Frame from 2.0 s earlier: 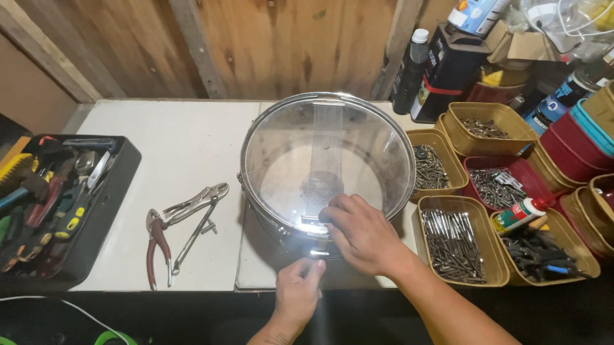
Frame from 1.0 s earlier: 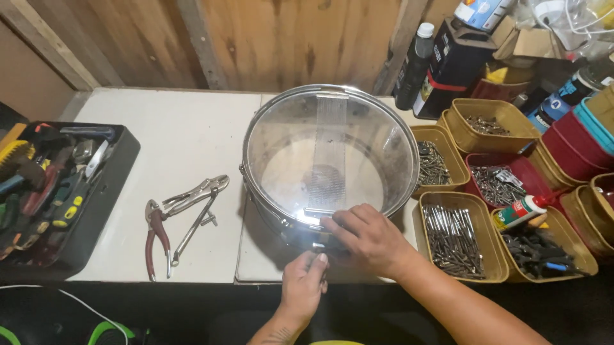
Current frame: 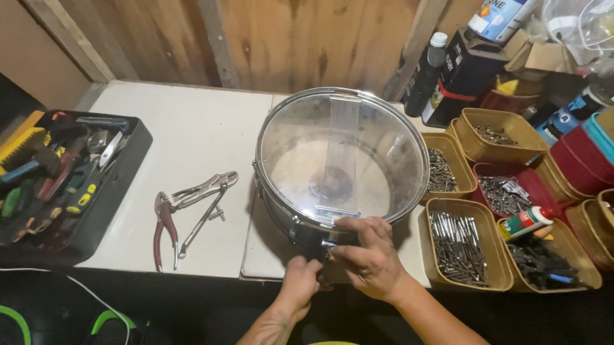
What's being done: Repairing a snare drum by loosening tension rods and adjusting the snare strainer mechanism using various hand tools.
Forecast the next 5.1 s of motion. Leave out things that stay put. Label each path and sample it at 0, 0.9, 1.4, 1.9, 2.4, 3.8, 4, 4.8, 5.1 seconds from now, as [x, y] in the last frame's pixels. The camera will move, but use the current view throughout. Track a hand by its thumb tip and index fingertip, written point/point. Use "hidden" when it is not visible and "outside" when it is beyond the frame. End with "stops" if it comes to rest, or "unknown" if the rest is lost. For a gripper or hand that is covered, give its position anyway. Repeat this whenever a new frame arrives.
left hand: [321, 263]/[317, 263] [294, 250]/[294, 239] [294, 252]/[286, 239] [337, 242]/[337, 260] [332, 253]/[329, 272] [330, 258]/[329, 273] [339, 248]/[339, 271] [334, 252]/[321, 273] [328, 255]/[319, 278]
right hand: [332, 255]/[333, 251] [331, 259]/[335, 254] [335, 254]/[338, 250] [336, 267]/[339, 257] [303, 221]/[327, 210] [340, 195]/[337, 211] [369, 217]/[360, 219] [336, 255]/[341, 247] [333, 256]/[336, 256]

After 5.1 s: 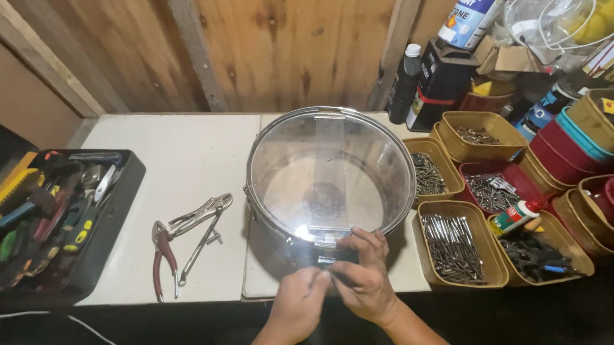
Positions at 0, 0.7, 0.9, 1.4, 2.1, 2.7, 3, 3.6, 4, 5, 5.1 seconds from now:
left hand: [325, 270]/[318, 294] [309, 273]/[309, 271] [309, 275]/[309, 269] [333, 258]/[329, 281] [325, 266]/[328, 283] [327, 269]/[337, 281] [328, 272]/[333, 288] [327, 272]/[324, 292] [343, 266]/[336, 275] [337, 273]/[324, 233] [333, 270]/[322, 232]
right hand: [330, 271]/[331, 271] [329, 276]/[331, 275] [330, 274]/[332, 275] [334, 275]/[332, 275] [338, 270]/[335, 239] [342, 263]/[337, 241] [338, 269]/[342, 248] [330, 274]/[334, 271] [339, 280]/[331, 275] [334, 276]/[336, 273] [337, 277]/[336, 272]

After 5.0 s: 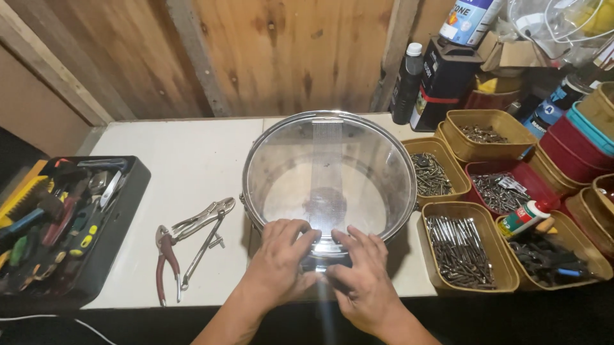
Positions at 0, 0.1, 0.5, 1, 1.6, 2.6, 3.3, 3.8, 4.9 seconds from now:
left hand: [331, 276]/[317, 235] [328, 273]/[316, 234] [329, 272]/[316, 236] [310, 272]/[315, 232] [324, 258]/[327, 234] [311, 243]/[314, 240] [311, 241]/[312, 242] [319, 245]/[324, 232] [182, 266]/[179, 258]
right hand: [328, 280]/[330, 276] [332, 281]/[331, 275] [347, 289]/[333, 271] [329, 254]/[333, 261] [325, 260]/[333, 231] [332, 259]/[331, 232] [333, 261]/[331, 230] [331, 279]/[332, 258] [327, 267]/[329, 261]

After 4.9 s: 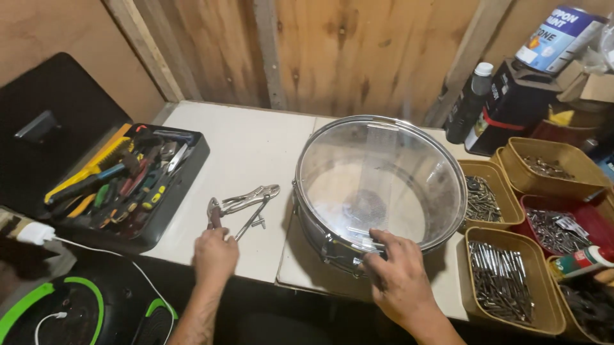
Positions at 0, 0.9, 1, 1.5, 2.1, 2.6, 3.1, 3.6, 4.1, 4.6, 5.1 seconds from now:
snare drum with clear head: [379, 196] [373, 179] [374, 177] [372, 171] stops
red-handled pliers: [215, 228] [213, 228] [213, 228] [213, 228] [213, 228] [213, 228] [213, 228] [196, 226] [319, 284] [332, 268] [333, 264]
green and yellow screwdriver: [161, 186] [239, 245] [249, 252] [300, 291] [324, 300] [313, 295] [265, 231] stops
left hand: [230, 238]/[227, 231] [159, 190]/[153, 193] [148, 185]/[144, 192] [285, 335]/[287, 303] [312, 337]/[320, 310] [305, 335]/[306, 303] [247, 241]/[235, 233] [203, 217]/[204, 232] [311, 323]/[326, 312] [317, 310]/[340, 287] [319, 303]/[331, 296]
right hand: [366, 265]/[369, 260] [362, 243]/[360, 236] [362, 237]/[359, 227] [369, 238]/[366, 234] [366, 233]/[362, 236] [371, 235]/[364, 238] [373, 232]/[368, 235] [365, 234]/[364, 232] [353, 243]/[354, 237] [354, 252]/[351, 242] [352, 252]/[353, 244]

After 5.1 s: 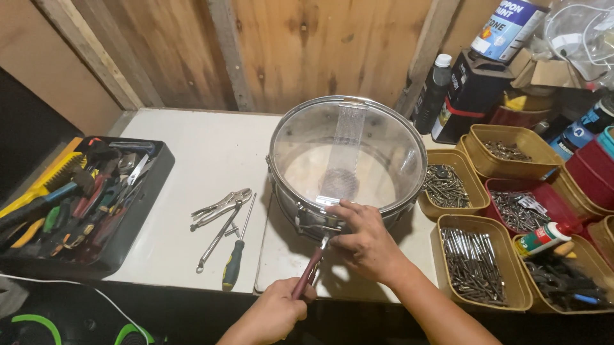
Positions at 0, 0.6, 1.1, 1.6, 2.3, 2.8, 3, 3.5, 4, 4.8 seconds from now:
left hand: [300, 311]/[312, 302] [314, 314]/[312, 308] [317, 317]/[322, 309] [318, 315]/[320, 309] [314, 306]/[314, 310] [309, 301]/[307, 310] [310, 301]/[308, 310] [316, 324]/[327, 310] stops
right hand: [330, 253]/[330, 245] [332, 247]/[334, 250] [335, 246]/[331, 249] [337, 245]/[332, 247] [338, 249]/[332, 246] [337, 241]/[333, 234] stops

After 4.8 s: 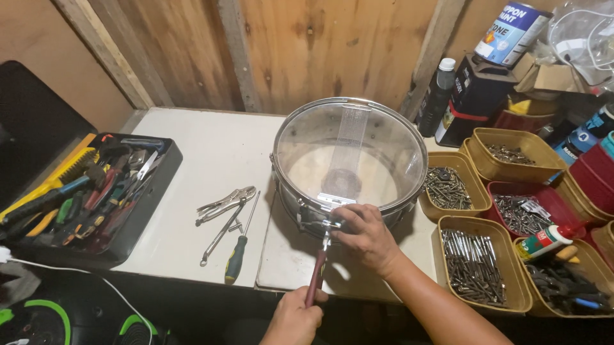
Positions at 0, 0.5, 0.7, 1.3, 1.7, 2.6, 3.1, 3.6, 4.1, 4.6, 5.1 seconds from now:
left hand: [314, 314]/[326, 301] [313, 315]/[327, 307] [311, 309]/[322, 306] [311, 307]/[310, 306] [308, 309]/[307, 307] [310, 308]/[310, 306] [311, 310]/[310, 309] [312, 303]/[314, 301] [322, 304]/[318, 302] [318, 311]/[320, 309] [319, 305]/[318, 302]
right hand: [335, 235]/[333, 233] [340, 236]/[333, 234] [335, 236]/[332, 234] [348, 225]/[330, 211] [335, 237]/[337, 204] [337, 232]/[343, 206] [338, 232]/[344, 207] [342, 237]/[342, 215] [315, 214]/[280, 179] [311, 223]/[278, 195] [325, 198]/[321, 182]

